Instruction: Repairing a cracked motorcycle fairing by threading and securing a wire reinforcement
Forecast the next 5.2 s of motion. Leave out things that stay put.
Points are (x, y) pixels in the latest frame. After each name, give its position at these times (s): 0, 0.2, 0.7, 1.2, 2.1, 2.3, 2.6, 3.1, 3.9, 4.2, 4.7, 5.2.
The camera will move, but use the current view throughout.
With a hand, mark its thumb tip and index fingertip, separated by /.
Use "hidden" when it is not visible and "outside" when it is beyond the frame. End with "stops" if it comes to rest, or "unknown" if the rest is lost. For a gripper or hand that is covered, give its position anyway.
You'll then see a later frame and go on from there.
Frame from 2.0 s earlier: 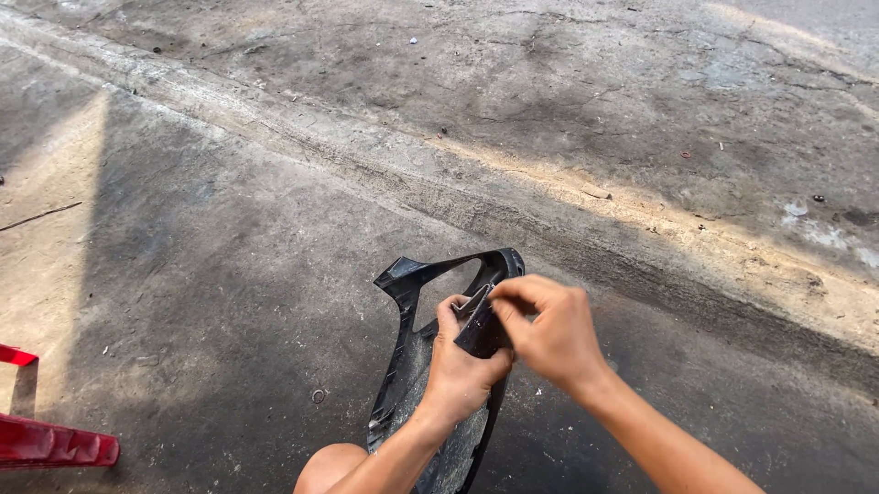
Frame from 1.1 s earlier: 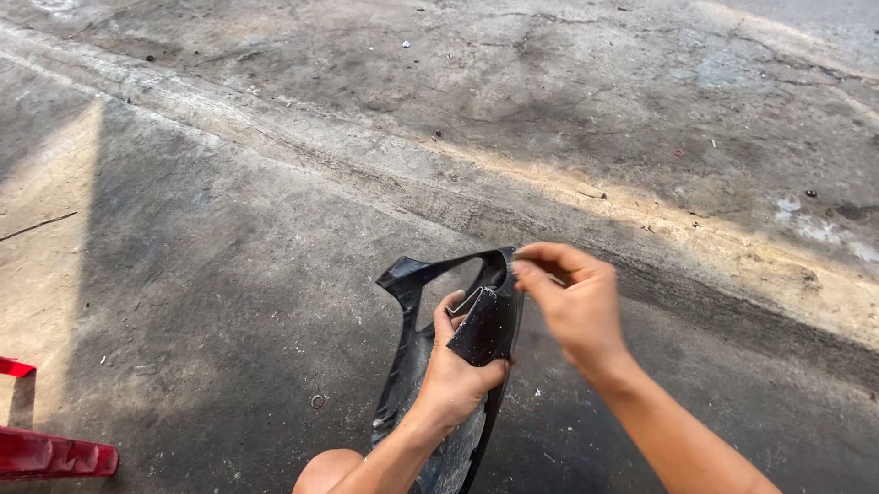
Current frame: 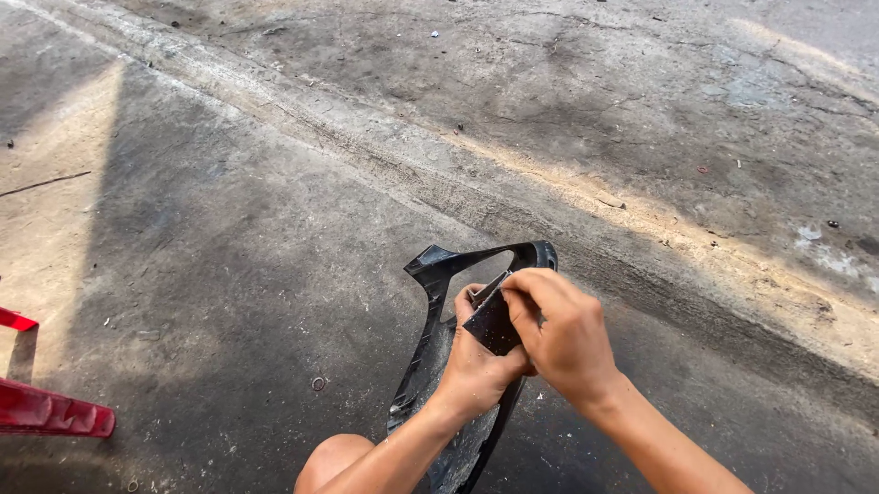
small thin metal blade: (501, 285) (502, 287) (504, 292) (506, 297) (484, 308) (501, 288) (503, 288) (495, 289) hidden hidden hidden (508, 290)
right hand: (505, 308)/(501, 290) (489, 325)/(481, 305) (488, 330)/(485, 316) (506, 321)/(500, 303) (492, 324)/(489, 307) (501, 305)/(495, 298) (502, 310)/(498, 296) (502, 304)/(498, 292) (492, 318)/(487, 305) (492, 316)/(484, 305) (490, 323)/(485, 310) (508, 309)/(501, 296)

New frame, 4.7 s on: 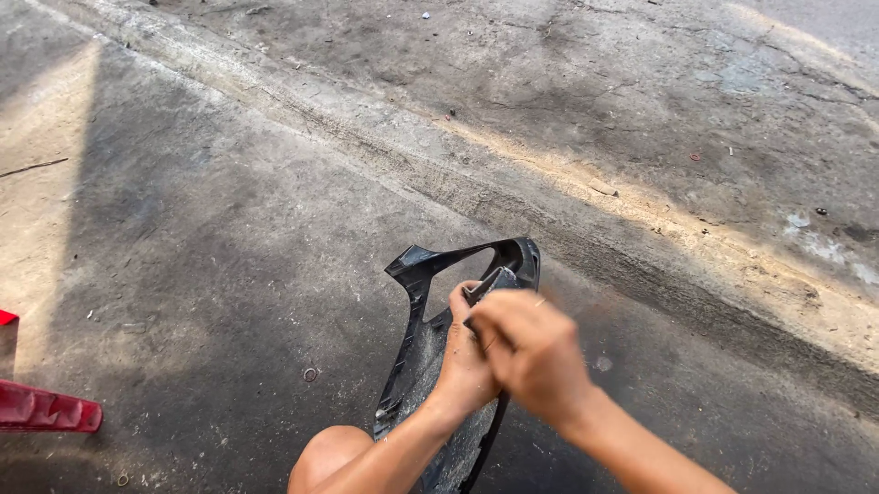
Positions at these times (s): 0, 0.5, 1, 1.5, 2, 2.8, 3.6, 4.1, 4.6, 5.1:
black plastic motorcycle fairing: (446, 349) (464, 347) (462, 348) (455, 349) (478, 340) (533, 314) (598, 385) (598, 385) (598, 385) (590, 398)
small thin metal blade: hidden (503, 286) (516, 273) (548, 245) (577, 219) (574, 239) (579, 241) (597, 255) (580, 263) (589, 253)
left hand: (512, 330)/(486, 288) (523, 351)/(487, 293) (524, 353)/(488, 291) (521, 344)/(484, 287) (526, 353)/(493, 294) (498, 333)/(498, 315) (444, 283)/(432, 240) (270, 360)/(273, 345) (271, 392)/(257, 364) (530, 363)/(524, 332)
right hand: (484, 319)/(480, 306) (503, 305)/(495, 292) (513, 292)/(507, 282) (493, 313)/(485, 301) (575, 228)/(576, 224) (583, 248)/(574, 242) (584, 250)/(579, 240) (602, 268)/(598, 254) (590, 273)/(584, 264) (592, 264)/(587, 254)

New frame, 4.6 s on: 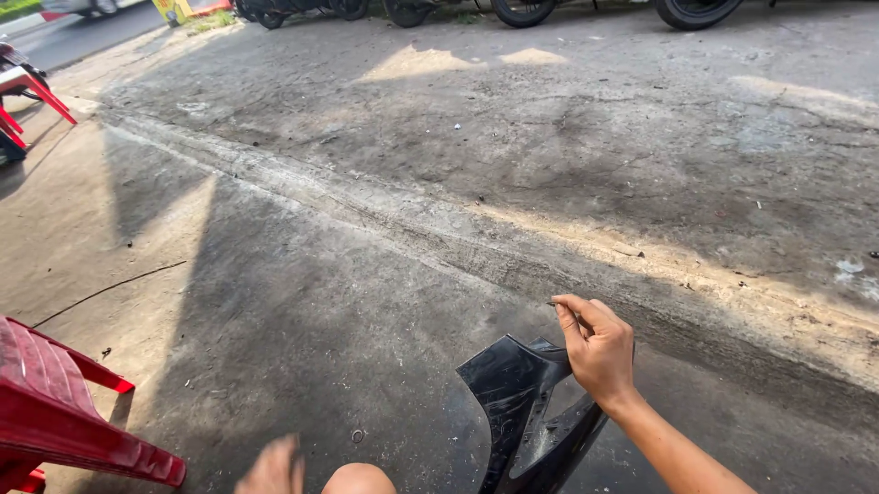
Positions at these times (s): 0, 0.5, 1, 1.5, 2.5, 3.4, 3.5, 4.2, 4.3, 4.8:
black plastic motorcycle fairing: (529, 419) (525, 402) (492, 367) (469, 349) (416, 347) (413, 353) (419, 354) (450, 358) stops
small thin metal blade: (551, 302) (553, 291) (531, 288) (514, 309) (479, 354) (488, 344) (483, 347) (506, 329) (517, 324) (512, 316)
left hand: (300, 432)/(289, 408) (510, 394)/(508, 367) (491, 354)/(489, 334) (470, 356)/(471, 336) (491, 364)/(411, 306) (474, 359)/(423, 312) (472, 359)/(465, 335) (457, 348)/(466, 353) (462, 350)/(469, 371) (480, 367)/(430, 315)
right hand: (560, 310)/(554, 302) (557, 301)/(550, 292) (540, 295)/(536, 283) (697, 359)/(699, 327) (493, 360)/(503, 315) (494, 349)/(507, 307) (491, 351)/(502, 311) (509, 347)/(518, 309) (517, 339)/(529, 300) (512, 329)/(529, 279)

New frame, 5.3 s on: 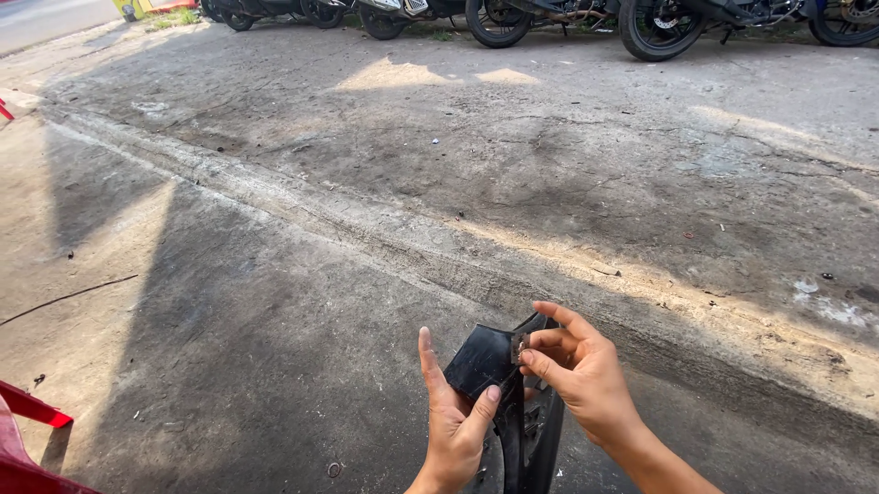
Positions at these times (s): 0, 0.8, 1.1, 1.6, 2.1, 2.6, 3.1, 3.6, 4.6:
black plastic motorcycle fairing: (511, 401) (499, 390) (473, 403) (455, 406) (461, 413) stops
small thin metal blade: (521, 347) (516, 346) (506, 342) (503, 339) (492, 364) (485, 366) (504, 343) (487, 362) (496, 357)
left hand: (499, 395)/(421, 330) (497, 381)/(485, 337) (517, 402)/(523, 391) (522, 405)/(524, 390) (528, 406)/(524, 405) (514, 410)/(514, 404) (527, 406)/(526, 405) (520, 404)/(519, 403) (517, 411)/(519, 412)
right hand: (525, 360)/(534, 306) (522, 356)/(518, 345) (511, 359)/(504, 335) (514, 353)/(509, 339) (507, 368)/(499, 355) (494, 379)/(488, 364) (507, 361)/(499, 348) (500, 370)/(490, 357) (503, 371)/(493, 359)

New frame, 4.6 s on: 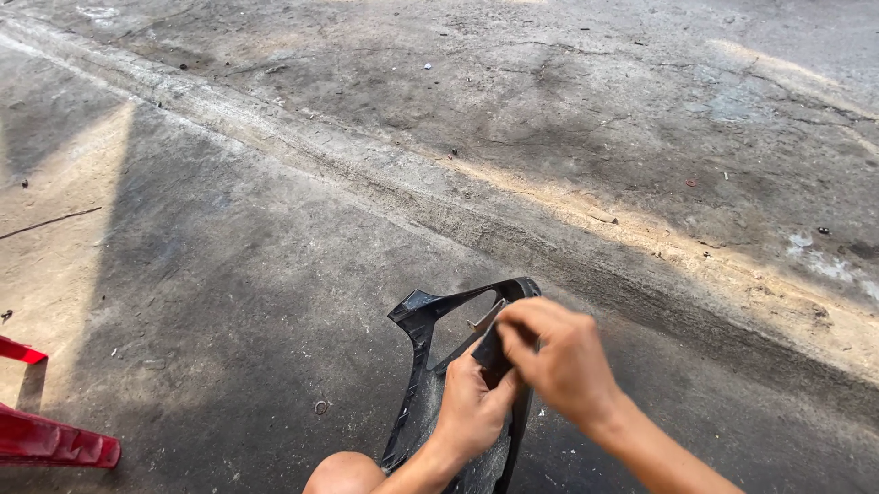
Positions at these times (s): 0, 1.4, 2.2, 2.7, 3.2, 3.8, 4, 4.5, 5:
black plastic motorcycle fairing: (453, 384) (453, 388) (449, 385) (447, 375) (443, 375) (463, 371) stops
small thin metal blade: (496, 321) (486, 328) (477, 350) (511, 305) (508, 306) (505, 306) (493, 317) (494, 320) (494, 324)
left hand: (514, 376)/(517, 378) (515, 380)/(514, 375) (519, 380)/(521, 361) (529, 384)/(535, 356) (520, 392)/(523, 386) (521, 379)/(521, 366) (516, 379)/(518, 362) (504, 377)/(507, 370) (518, 376)/(520, 364)
right hand: (502, 337)/(492, 324) (490, 349)/(478, 335) (494, 356)/(483, 343) (519, 312)/(519, 306) (501, 356)/(498, 347) (507, 320)/(501, 309) (502, 329)/(497, 314) (476, 367)/(467, 351) (502, 339)/(501, 325)

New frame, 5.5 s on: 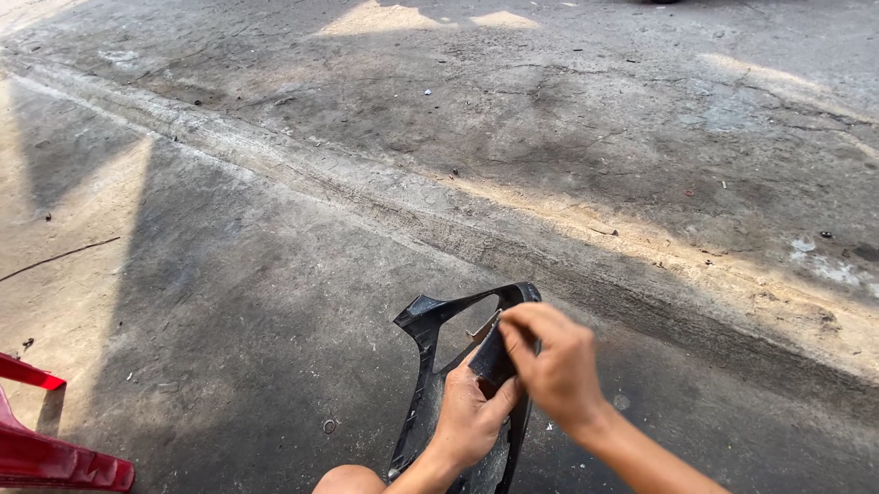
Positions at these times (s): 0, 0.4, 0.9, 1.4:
black plastic motorcycle fairing: (461, 384) (513, 383) (551, 375) (559, 365)
small thin metal blade: (499, 317) (542, 262) (581, 308) (583, 320)
right hand: (496, 336)/(492, 324) (543, 274)/(542, 262) (584, 317)/(580, 313) (587, 329)/(587, 323)

